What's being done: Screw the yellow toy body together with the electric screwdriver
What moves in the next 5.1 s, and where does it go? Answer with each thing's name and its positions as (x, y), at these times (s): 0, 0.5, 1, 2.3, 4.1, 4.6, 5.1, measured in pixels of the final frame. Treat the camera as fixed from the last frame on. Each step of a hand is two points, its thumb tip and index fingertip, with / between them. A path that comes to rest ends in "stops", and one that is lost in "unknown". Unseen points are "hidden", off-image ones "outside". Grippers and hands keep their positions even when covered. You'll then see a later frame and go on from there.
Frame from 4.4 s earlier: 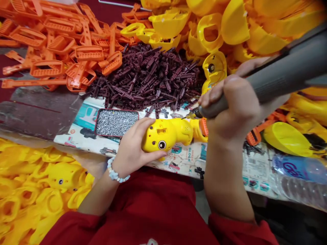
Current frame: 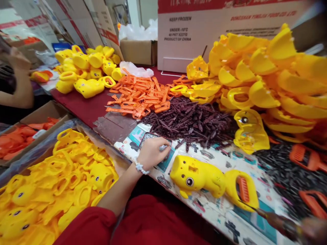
yellow toy body with orange trigger: (207, 178) (207, 178) (204, 174) (202, 173) (207, 175) stops
left hand: (168, 146)/(170, 148) (204, 181)/(210, 184) (187, 169)/(188, 146) (190, 178)/(186, 151) (162, 144)/(162, 145) (177, 161)/(180, 165) (193, 182)/(199, 188)

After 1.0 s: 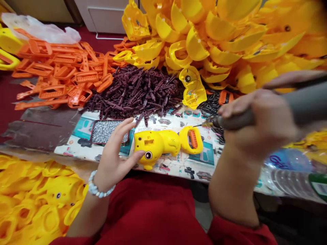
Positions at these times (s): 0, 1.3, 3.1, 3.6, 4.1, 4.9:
grey electric screwdriver: (276, 110) (267, 94) (246, 147) (251, 169) hidden hidden
left hand: (143, 149)/(138, 125) (151, 153)/(143, 130) (121, 130)/(122, 132) (130, 145)/(134, 148) (147, 160)/(151, 164) (152, 160)/(155, 160)
right hand: (250, 96)/(287, 83) (233, 92)/(257, 82) (271, 145)/(255, 146) unknown

